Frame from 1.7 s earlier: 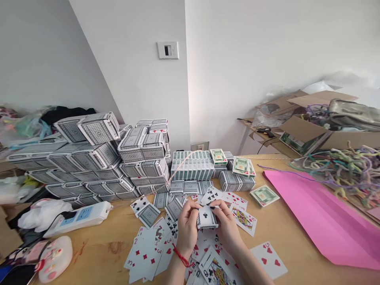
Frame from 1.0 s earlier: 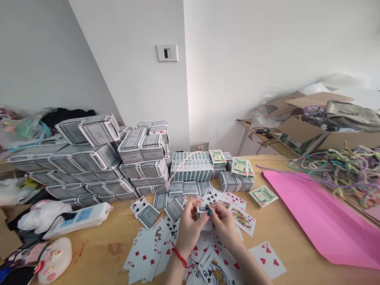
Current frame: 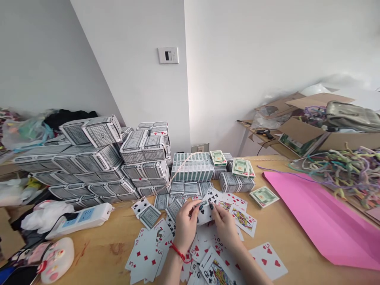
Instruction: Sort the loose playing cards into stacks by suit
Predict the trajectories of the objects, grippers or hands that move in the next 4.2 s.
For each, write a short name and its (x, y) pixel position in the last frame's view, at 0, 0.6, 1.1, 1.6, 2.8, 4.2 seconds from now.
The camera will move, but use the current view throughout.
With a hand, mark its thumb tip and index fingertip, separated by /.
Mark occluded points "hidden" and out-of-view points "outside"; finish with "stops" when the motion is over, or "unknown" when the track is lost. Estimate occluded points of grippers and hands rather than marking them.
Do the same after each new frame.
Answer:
left hand: (198, 207)/(202, 202) (203, 210)/(205, 207) (202, 208)/(205, 203) (203, 215)/(205, 214) (200, 220)/(206, 204) (204, 218)/(208, 203)
right hand: (210, 208)/(207, 213) (211, 207)/(208, 215) (212, 205)/(206, 212) (212, 204)/(212, 215) (205, 212)/(208, 197) (206, 213)/(207, 206)

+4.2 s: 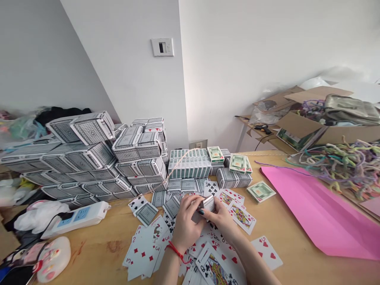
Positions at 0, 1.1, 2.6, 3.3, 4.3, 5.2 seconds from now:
left hand: (201, 215)/(204, 200) (201, 213)/(205, 200) (206, 220)/(207, 199) (203, 221)/(200, 217) (208, 225)/(203, 203) (203, 221)/(202, 199)
right hand: (203, 210)/(204, 202) (202, 208)/(206, 210) (208, 210)/(207, 199) (200, 221)/(203, 197) (208, 211)/(205, 194) (208, 204)/(202, 199)

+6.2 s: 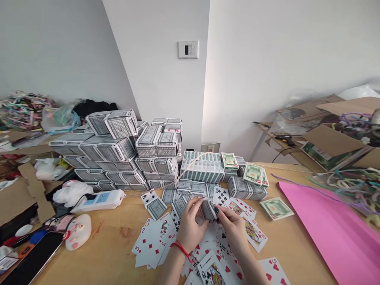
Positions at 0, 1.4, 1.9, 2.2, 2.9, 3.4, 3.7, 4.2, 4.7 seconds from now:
folded playing-card packet: (208, 210) (209, 211) (207, 206) (209, 207) (215, 216) (210, 213) (210, 211) (210, 211) (206, 216)
left hand: (204, 220)/(206, 200) (204, 219)/(207, 200) (208, 214)/(203, 195) (210, 214)/(211, 201) (207, 217)/(214, 202) (203, 210)/(206, 202) (202, 207)/(205, 211) (207, 217)/(209, 200) (202, 206)/(204, 202)
right hand: (217, 210)/(212, 208) (211, 216)/(210, 205) (214, 217)/(211, 201) (219, 209)/(212, 202) (220, 206)/(215, 206) (214, 211)/(214, 199) (212, 213)/(212, 197) (216, 212)/(212, 201) (213, 211)/(209, 224)

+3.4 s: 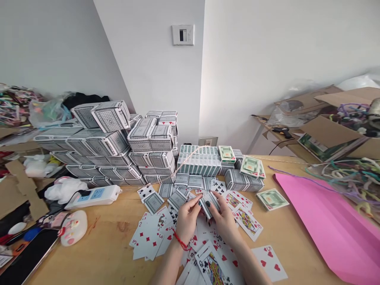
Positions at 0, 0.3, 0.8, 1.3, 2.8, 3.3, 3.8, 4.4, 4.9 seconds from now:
folded playing-card packet: (207, 206) (207, 204) (207, 204) (202, 209) (203, 206) (209, 214) (214, 203) (193, 195) (193, 196)
pair of red face cards: (249, 222) (249, 222) (249, 222) (249, 222) (249, 222) (249, 222) (249, 222) (243, 215) (233, 204)
left hand: (200, 204)/(203, 195) (199, 200)/(202, 204) (204, 210)/(205, 193) (199, 199)/(200, 196) (202, 202)/(202, 204) (205, 205)/(204, 218) (209, 208)/(203, 220) (193, 195)/(195, 208) (203, 203)/(204, 209)
right hand: (211, 204)/(211, 192) (209, 206)/(209, 191) (212, 205)/(209, 194) (210, 204)/(206, 217) (209, 205)/(207, 206) (213, 205)/(210, 208) (222, 199)/(219, 198) (246, 223)/(243, 204) (235, 206)/(236, 208)

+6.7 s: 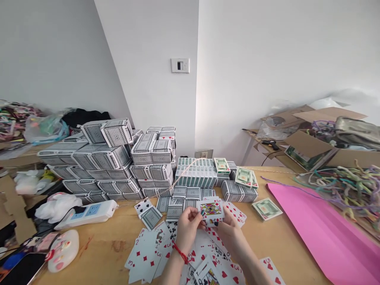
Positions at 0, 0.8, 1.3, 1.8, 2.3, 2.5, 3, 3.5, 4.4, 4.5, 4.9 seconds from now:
pair of red face cards: (211, 209) (205, 218) (207, 217) (206, 217) (207, 218) (208, 218) (208, 218) (208, 218) (204, 220) stops
left hand: (202, 213)/(199, 214) (201, 215)/(200, 212) (201, 215)/(203, 213) (200, 214)/(203, 213) (196, 213)/(200, 212) (197, 213)/(204, 213) (200, 213)/(207, 214) (203, 214)/(208, 213) (198, 212)/(196, 223) stops
right hand: (216, 219)/(212, 201) (212, 216)/(214, 226) (214, 214)/(218, 227) (213, 215)/(218, 228) (214, 215)/(220, 229) (214, 216)/(221, 229) (214, 217)/(222, 229) (213, 216)/(222, 229) (209, 219)/(219, 231) (209, 219)/(219, 231) (209, 219)/(216, 230)

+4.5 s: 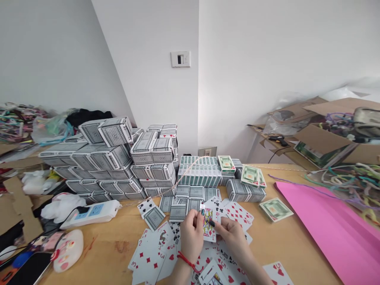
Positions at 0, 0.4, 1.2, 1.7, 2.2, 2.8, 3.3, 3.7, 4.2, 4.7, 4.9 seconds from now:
pair of red face cards: (208, 222) (207, 220) (210, 221) (214, 227) (214, 229) (214, 230) (216, 230) (216, 231) (218, 235) stops
left hand: (202, 213)/(199, 225) (202, 214)/(201, 223) (201, 219)/(203, 225) (205, 223)/(207, 229) (208, 223)/(211, 228) (205, 223)/(206, 215) (207, 222)/(207, 213) (206, 221)/(211, 214) (210, 224)/(217, 232) (215, 221)/(214, 221) (217, 222)/(217, 228)
right hand: (214, 221)/(224, 233) (214, 221)/(221, 232) (222, 218)/(220, 226) (219, 220)/(219, 226) (220, 218)/(224, 228) (220, 220)/(216, 218) (223, 220)/(219, 214) (221, 219)/(217, 216) (223, 220)/(219, 223) (226, 225)/(222, 228) (227, 226)/(222, 230)

